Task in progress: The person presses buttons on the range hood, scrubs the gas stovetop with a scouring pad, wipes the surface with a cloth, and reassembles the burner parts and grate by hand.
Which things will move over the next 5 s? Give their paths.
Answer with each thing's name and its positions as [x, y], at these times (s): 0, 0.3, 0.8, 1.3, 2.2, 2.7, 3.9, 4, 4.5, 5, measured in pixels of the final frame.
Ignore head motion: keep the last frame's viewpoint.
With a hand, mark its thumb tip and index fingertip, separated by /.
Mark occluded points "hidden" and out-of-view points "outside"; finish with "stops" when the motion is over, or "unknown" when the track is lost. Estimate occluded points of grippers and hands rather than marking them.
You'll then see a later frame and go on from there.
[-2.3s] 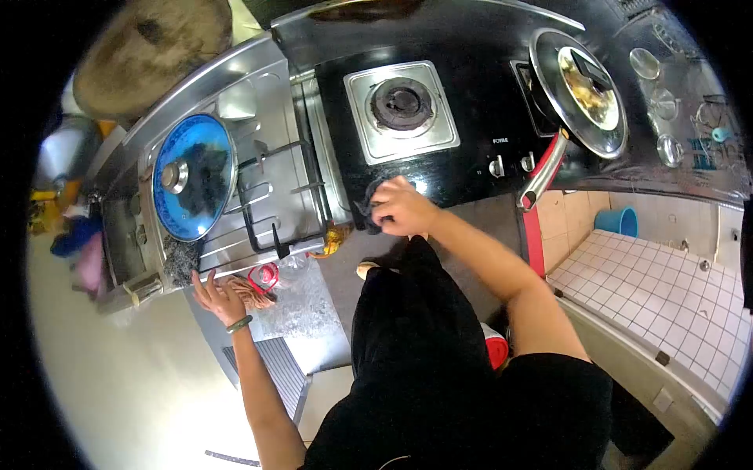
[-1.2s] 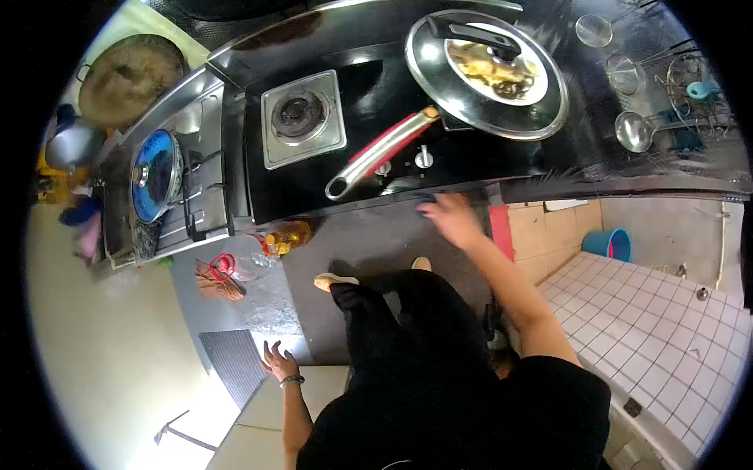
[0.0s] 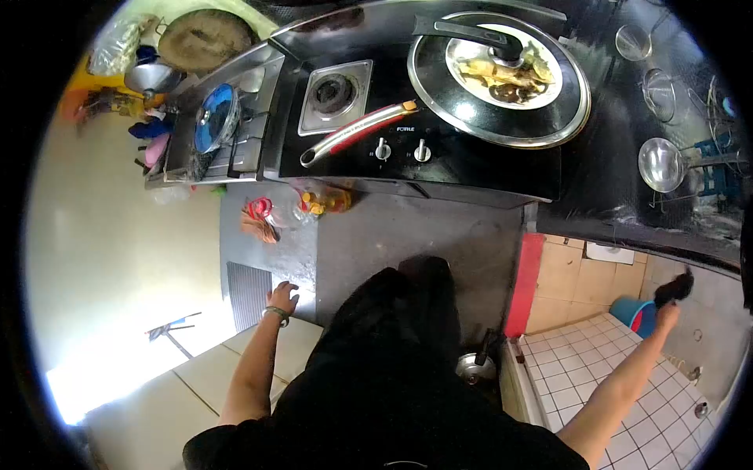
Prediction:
dark blue cloth: [674, 288] [571, 277] [292, 218] [244, 153] [242, 153] [248, 154] [217, 120] stops
black square burner grate: [249, 143] [249, 143] [249, 143] [249, 143] [249, 143] [264, 119] [313, 94] [316, 92] [339, 90] [345, 91]
left hand: [298, 297]/[297, 288] [334, 274]/[336, 264] [323, 210]/[318, 201] [285, 223]/[279, 210] [242, 166]/[245, 171] [260, 150]/[266, 153] [314, 133]/[321, 127] [318, 128]/[324, 122] [346, 124]/[349, 120] [301, 104]/[301, 100]
right hand: [681, 297]/[677, 298] [584, 281]/[587, 277] [345, 209]/[353, 194] [297, 167]/[299, 150] [320, 175]/[317, 164] [303, 177]/[298, 170] [305, 132]/[317, 122] [312, 126]/[323, 118] [341, 116]/[347, 115] [347, 118]/[355, 126]

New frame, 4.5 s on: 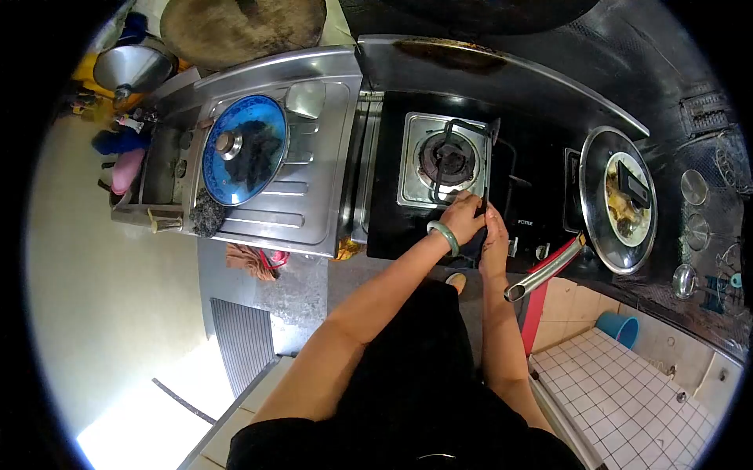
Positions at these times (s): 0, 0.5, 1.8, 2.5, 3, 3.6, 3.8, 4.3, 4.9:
dark blue cloth: [471, 247] [471, 247] hidden hidden hidden hidden hidden [459, 255] [511, 207]
black square burner grate: [476, 168] [476, 168] [454, 253] [449, 259] [442, 256] [401, 234] [398, 224] [406, 223] [406, 223]
black burner ring cap: [447, 157] [447, 157] [457, 158] [430, 131] [355, 161] [313, 183] [309, 184] [302, 190] [302, 190]
left hand: [487, 217]/[478, 205] [417, 169]/[415, 162] [441, 184]/[474, 141] [435, 159]/[426, 102] [365, 183]/[345, 133] [329, 203]/[299, 160] [327, 201]/[292, 163] [360, 176]/[363, 165] [421, 154]/[419, 145]
right hand: [490, 211]/[481, 201] [482, 206]/[479, 210] [478, 302]/[476, 298] [474, 304]/[474, 298] [464, 303]/[468, 297] [419, 281]/[426, 277] [416, 267]/[423, 262] [483, 239]/[492, 226] [487, 218]/[499, 203]

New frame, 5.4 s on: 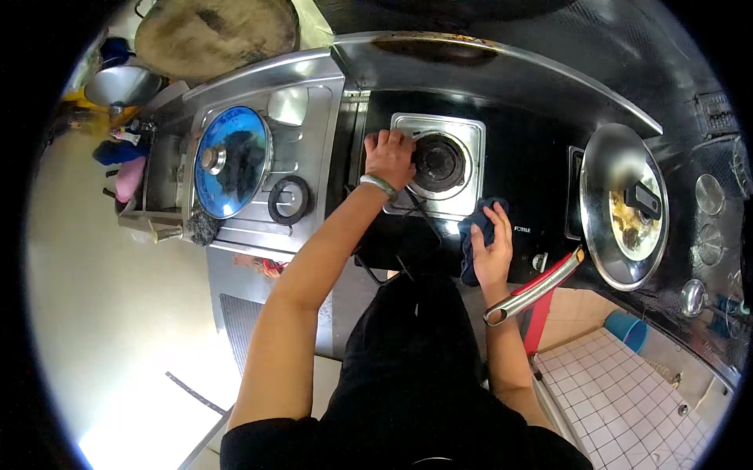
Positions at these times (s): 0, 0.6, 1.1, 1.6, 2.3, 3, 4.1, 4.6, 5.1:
dark blue cloth: [480, 235] [475, 236] [476, 238] [476, 238] [476, 238] [480, 236] [450, 224] stops
left hand: [410, 167]/[409, 147] [403, 162]/[421, 146] [403, 160]/[420, 146] [402, 153]/[424, 144] [401, 158]/[420, 144] [402, 159]/[415, 146] [322, 282]/[325, 256] [315, 313]/[312, 294] [308, 338]/[304, 322]
right hand: [477, 227]/[488, 210] [474, 227]/[484, 210] [473, 229]/[484, 212] [474, 231]/[483, 213] [473, 232]/[483, 214] [486, 235]/[486, 204] [360, 224]/[358, 212] [292, 228]/[289, 213] [292, 223]/[290, 210]

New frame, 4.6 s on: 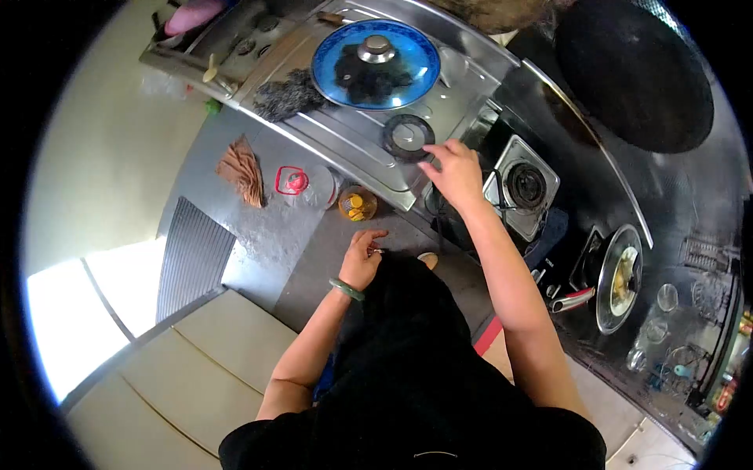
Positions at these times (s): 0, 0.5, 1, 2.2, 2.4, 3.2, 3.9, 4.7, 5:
black burner ring cap: [408, 137] [408, 135] [434, 120] [410, 148] stops
left hand: [374, 255]/[383, 234] [333, 280]/[336, 260] [342, 269]/[346, 251] [343, 269]/[349, 250] [343, 272]/[349, 254] [368, 274]/[373, 256] [463, 234]/[470, 227] [506, 149]/[517, 154] [503, 150]/[514, 153]
right hand: [427, 163]/[432, 148] [406, 158]/[409, 146] [446, 129]/[450, 122] [464, 148]/[467, 134] [540, 158]/[543, 150] [517, 184]/[524, 170] stops

